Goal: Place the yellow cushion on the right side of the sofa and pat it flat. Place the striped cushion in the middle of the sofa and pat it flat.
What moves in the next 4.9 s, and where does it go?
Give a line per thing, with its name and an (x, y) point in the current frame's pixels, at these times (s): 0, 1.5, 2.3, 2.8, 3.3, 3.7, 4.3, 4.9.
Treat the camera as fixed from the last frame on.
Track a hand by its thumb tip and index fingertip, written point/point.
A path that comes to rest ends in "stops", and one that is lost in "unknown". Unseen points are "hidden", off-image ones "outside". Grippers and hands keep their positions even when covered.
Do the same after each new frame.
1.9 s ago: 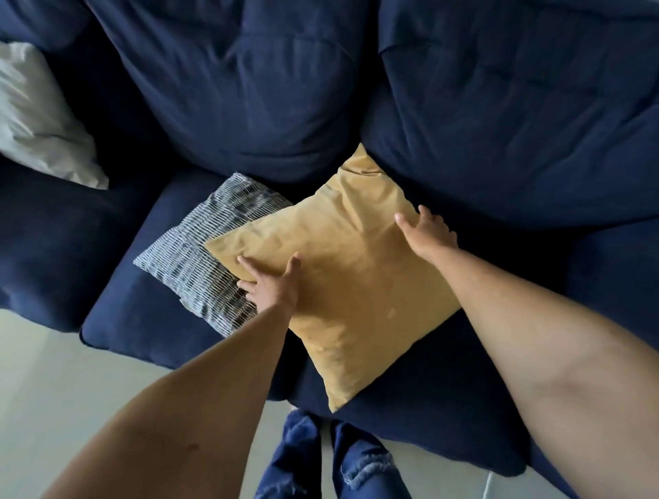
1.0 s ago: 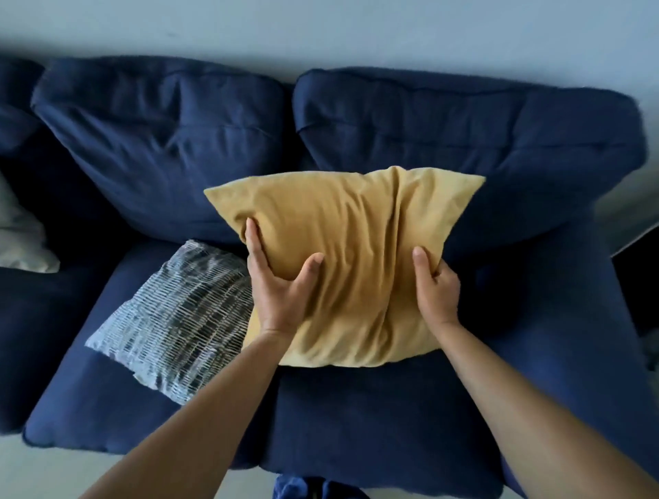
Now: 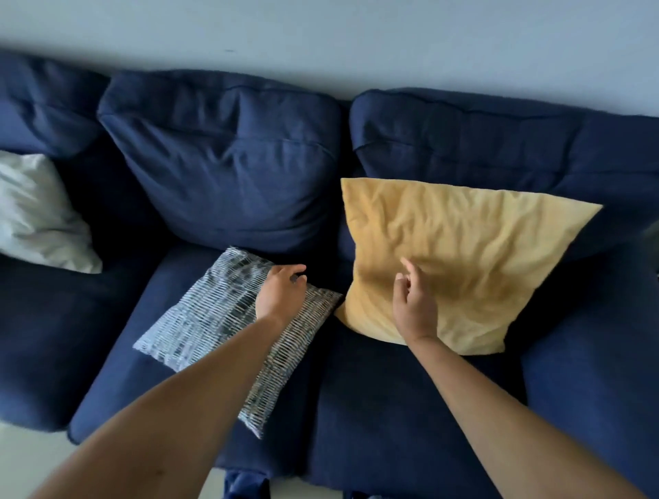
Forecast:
black and white striped cushion: (235, 327) (198, 233) (188, 214) (185, 204) (206, 211) (211, 212) (206, 212) (204, 213)
left hand: (302, 276)/(304, 266) (172, 240)/(147, 218) (135, 182)/(125, 169) (144, 173)/(130, 151) (185, 190)/(181, 167) (177, 179)/(169, 157) (204, 221)/(196, 196) (189, 217)/(180, 193)
right hand: (400, 276)/(403, 259) (241, 232)/(287, 223) (265, 201)/(291, 194) (248, 184)/(271, 171) (245, 190)/(261, 168) (260, 217)/(272, 192) (238, 205)/(259, 190) (240, 238)/(238, 212)

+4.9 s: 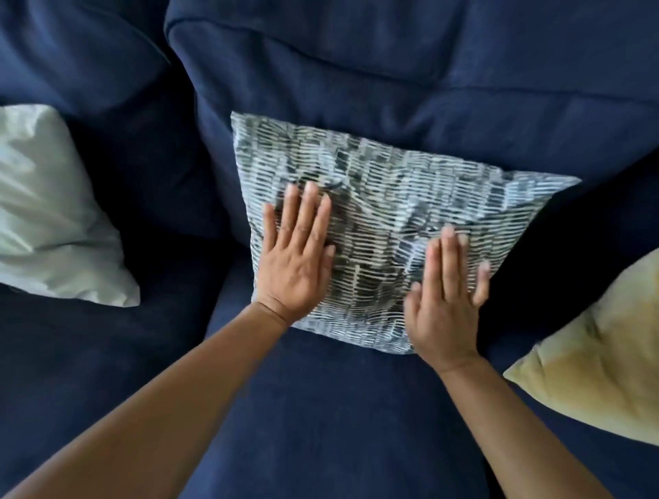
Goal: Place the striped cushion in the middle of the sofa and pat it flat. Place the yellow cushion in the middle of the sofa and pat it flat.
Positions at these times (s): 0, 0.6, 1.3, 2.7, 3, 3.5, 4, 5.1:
yellow cushion: (608, 360) (608, 360) (608, 360) (608, 360) (608, 360) (608, 360) (608, 360) outside
left hand: (327, 237)/(317, 192) (366, 193)/(367, 141) (310, 179)/(292, 133) (307, 273)/(289, 158) (306, 261)/(292, 157) (436, 235)/(432, 182) outside outside
right hand: (421, 276)/(441, 235) (379, 202)/(398, 149) (434, 208)/(452, 163) (406, 291)/(477, 190) (428, 274)/(491, 187) (579, 262)/(613, 220) outside outside

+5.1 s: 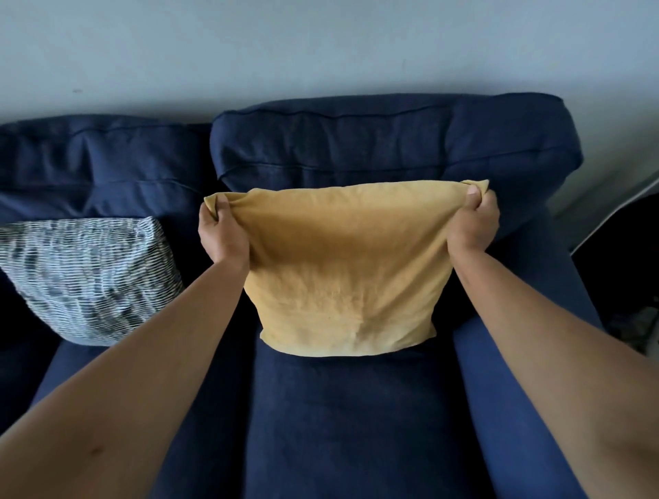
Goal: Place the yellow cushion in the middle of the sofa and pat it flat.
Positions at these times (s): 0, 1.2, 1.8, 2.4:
left hand: (217, 196)/(229, 200) (287, 228)/(282, 198) (331, 289)/(326, 255) (293, 259)/(278, 226)
right hand: (482, 189)/(467, 202) (292, 283)/(296, 242) (371, 270)/(389, 238) (321, 244)/(323, 210)

